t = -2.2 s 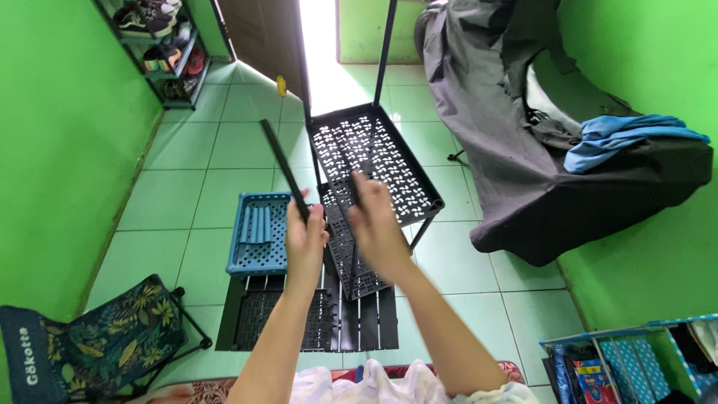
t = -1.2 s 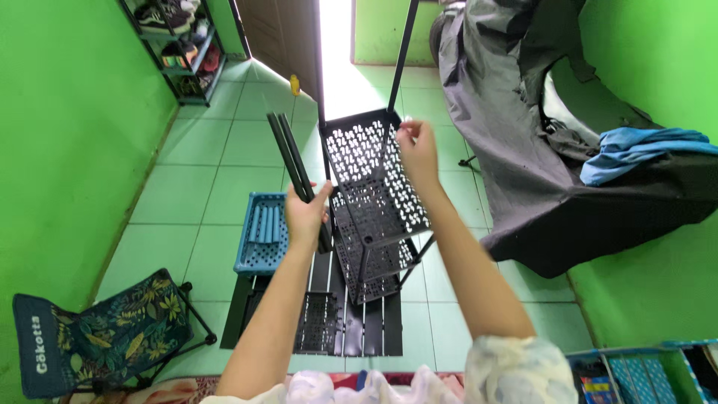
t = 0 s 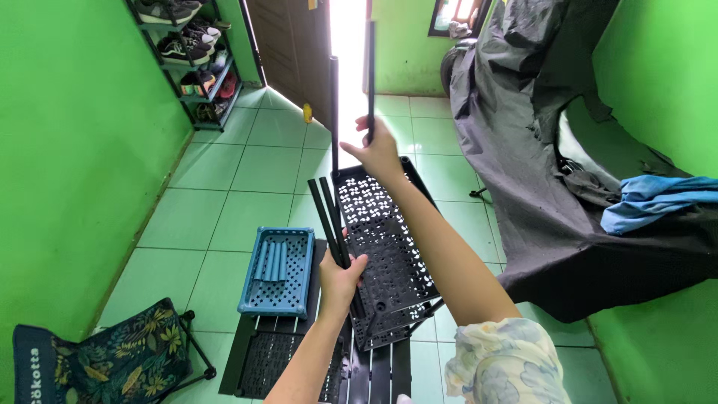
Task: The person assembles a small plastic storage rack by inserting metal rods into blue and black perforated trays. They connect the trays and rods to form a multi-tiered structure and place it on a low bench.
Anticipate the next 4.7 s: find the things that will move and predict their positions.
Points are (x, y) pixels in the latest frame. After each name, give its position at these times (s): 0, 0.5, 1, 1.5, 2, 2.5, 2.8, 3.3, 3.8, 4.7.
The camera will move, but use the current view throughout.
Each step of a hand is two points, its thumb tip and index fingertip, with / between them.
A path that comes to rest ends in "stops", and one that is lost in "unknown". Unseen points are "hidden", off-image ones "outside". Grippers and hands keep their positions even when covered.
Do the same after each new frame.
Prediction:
black rod: (334, 247) (334, 250) (306, 241) (305, 225) (319, 244) (260, 330) (239, 371) (292, 331) (294, 350) hidden
black rod: (342, 245) (341, 248) (314, 239) (317, 222) (327, 242) (271, 328) (248, 367) (294, 328) (295, 346) hidden
black rod: (371, 90) (337, 94) (376, 176) (335, 239) (345, 269) (275, 334) (239, 363) (289, 324) (290, 338) hidden
black rod: (334, 117) (332, 115) (372, 178) (340, 223) (346, 254) (287, 320) (255, 354) (295, 321) (293, 337) hidden
left hand: (366, 257)/(347, 231) (365, 263)/(345, 234) (326, 243)/(321, 227) (328, 247)/(327, 224) (323, 261)/(330, 233) (288, 322)/(293, 314) (250, 333)/(252, 318) (261, 389)/(234, 362) outside (285, 374)/(276, 351)
right hand: (344, 145)/(360, 126) (329, 143)/(337, 140) (364, 174)/(368, 174) (340, 254)/(340, 235) (332, 287)/(339, 245) (278, 359)/(275, 351) (255, 385)/(248, 387) (311, 353)/(312, 346) (317, 353)/(317, 350) (354, 369)/(356, 358)

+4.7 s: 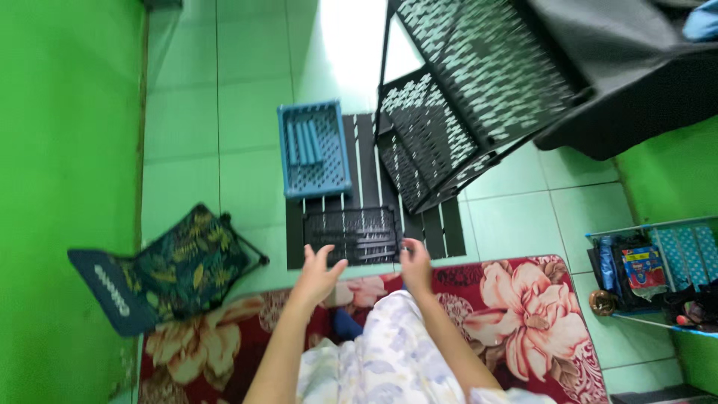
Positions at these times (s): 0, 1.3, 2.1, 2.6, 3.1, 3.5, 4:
black perforated tray: (488, 62) (503, 116) (509, 111) (507, 110) (507, 105) (504, 110) (514, 106)
left hand: (345, 263)/(330, 244) (453, 184)/(418, 146) (451, 181)/(426, 141) (450, 180)/(421, 140) (449, 181)/(414, 142) (450, 177)/(411, 139) (446, 174)/(416, 128)
right hand: (405, 251)/(406, 242) (440, 222)/(444, 205) (436, 199)/(426, 199) (430, 198)/(424, 210) (427, 201)/(426, 214) (437, 214)/(436, 199) (436, 210)/(431, 202)

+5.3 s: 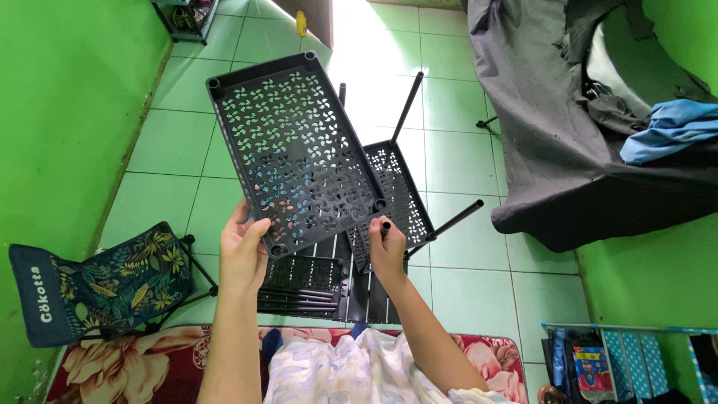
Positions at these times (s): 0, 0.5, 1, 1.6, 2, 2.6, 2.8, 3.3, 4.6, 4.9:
black perforated tray: (295, 150) (291, 155) (286, 157) (263, 177) (254, 216) (271, 220) (284, 241) (297, 258) (278, 291) (278, 291)
left hand: (267, 222)/(259, 190) (261, 224)/(255, 195) (257, 225)/(249, 198) (258, 252)/(243, 223) (252, 256)/(245, 241) (301, 272)/(293, 254) (296, 310)/(298, 297) (200, 327)/(197, 322) (353, 261)/(340, 231) (369, 255)/(362, 236)
right hand: (375, 220)/(374, 238) (374, 219)/(377, 238) (376, 223)/(377, 241) (378, 232)/(389, 226) (387, 242)/(409, 231) (312, 270)/(321, 263) (337, 277)/(334, 274) (352, 286)/(347, 278) (428, 266)/(437, 260) (383, 265)/(391, 250)

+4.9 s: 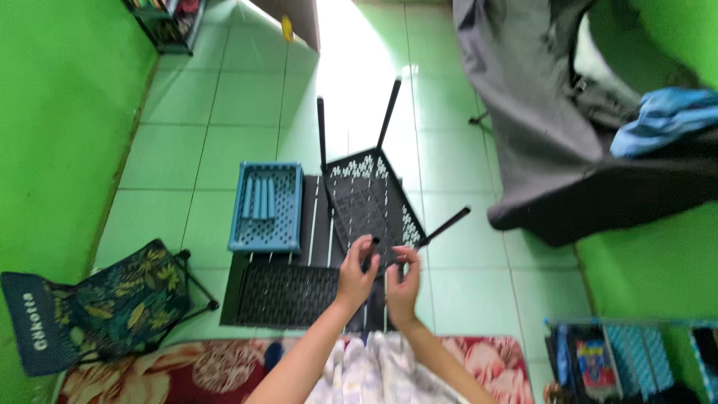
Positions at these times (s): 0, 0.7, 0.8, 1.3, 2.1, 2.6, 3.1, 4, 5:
black rod: (369, 254) (369, 264) (369, 268) (373, 251) (455, 244) (454, 236) (452, 235) (327, 266) (300, 278)
black rod: (447, 226) (447, 226) (447, 226) (447, 226) (447, 226) (444, 230) (443, 229) (339, 266) (302, 284)
left hand: (377, 256)/(369, 237) (368, 267)/(365, 252) (367, 267)/(365, 250) (363, 272)/(364, 263) (364, 269)/(361, 263) (365, 271)/(362, 265) (365, 270)/(361, 265) (350, 317)/(353, 316) (267, 388)/(259, 378)
right hand: (392, 266)/(399, 251) (356, 253)/(362, 265) (358, 252)/(361, 265) (358, 240)/(367, 256) (424, 234)/(440, 223) (431, 228)/(436, 228) (429, 227)/(433, 227) (325, 294)/(326, 294) (316, 286)/(321, 270)

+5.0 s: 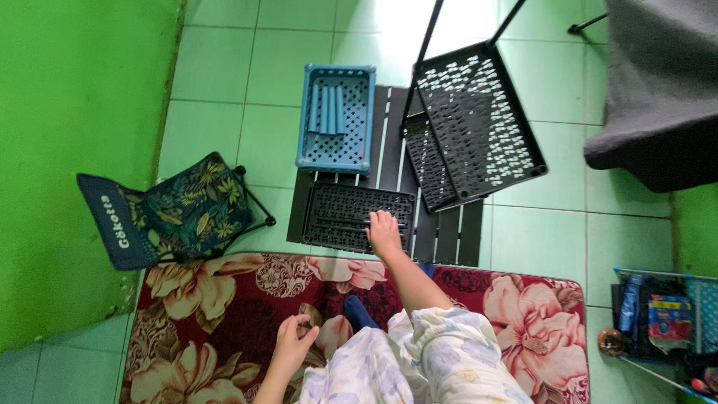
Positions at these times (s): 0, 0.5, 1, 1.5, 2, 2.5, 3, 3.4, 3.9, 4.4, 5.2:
black rod: (350, 221) (360, 260) stops
black rod: (353, 228) (362, 252) stops
black rod: (509, 18) (509, 18) (509, 18) (509, 18) outside outside outside outside outside (416, 75) (380, 206)
black rod: (430, 29) (430, 29) (430, 29) (430, 29) (430, 29) (430, 29) (406, 15) (404, 24) (397, 6) (409, 98) (376, 214)
left hand: (316, 329)/(307, 318) (362, 272)/(344, 248) (436, 245)/(423, 201) (442, 239)/(432, 206) (433, 226)/(436, 197) (433, 229)/(438, 198) (441, 227)/(441, 201) (443, 229)/(441, 202) (443, 233)/(441, 203) (390, 223)/(395, 208) (364, 306)/(360, 299)
right hand: (366, 230)/(372, 214) (414, 245)/(418, 241) (474, 151)/(480, 140) (461, 40)/(489, 24) (459, 29)/(462, 30) (453, 13)/(455, 9) (377, 47)/(394, 43) (385, 50)/(393, 45) (385, 23)/(385, 16) (393, 121)/(392, 117) (401, 231)/(400, 223)

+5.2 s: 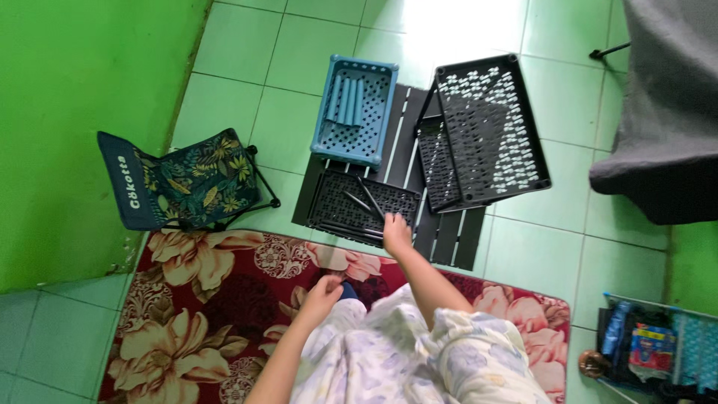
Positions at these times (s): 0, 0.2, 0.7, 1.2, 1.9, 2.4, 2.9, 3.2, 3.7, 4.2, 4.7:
black rod: (371, 200) (354, 198) (357, 197) (357, 197) hidden hidden hidden hidden hidden hidden hidden
black rod: (366, 206) (358, 212) (340, 225) (340, 225) hidden hidden hidden hidden hidden hidden hidden
black perforated tray: (490, 130) (490, 130) (490, 130) (490, 130) (451, 144) (468, 128) (473, 128) (469, 132) (484, 137) (483, 141) (483, 144)
left hand: (341, 289)/(339, 281) (313, 301)/(313, 293) (313, 289)/(315, 283) (379, 257)/(380, 247) (418, 226)/(408, 198) (420, 207)/(421, 197) (421, 213)/(419, 190) (420, 213)/(419, 197) (414, 214)/(413, 197) stops
right hand: (388, 226)/(388, 218) (381, 218)/(376, 206) (367, 222)/(373, 210) (454, 284)/(449, 280) (454, 199)/(446, 201) (443, 202)/(437, 203) (443, 203)/(435, 202) (442, 207)/(435, 204) (443, 209)/(437, 207) (440, 213)/(434, 210) (446, 216)/(438, 213)

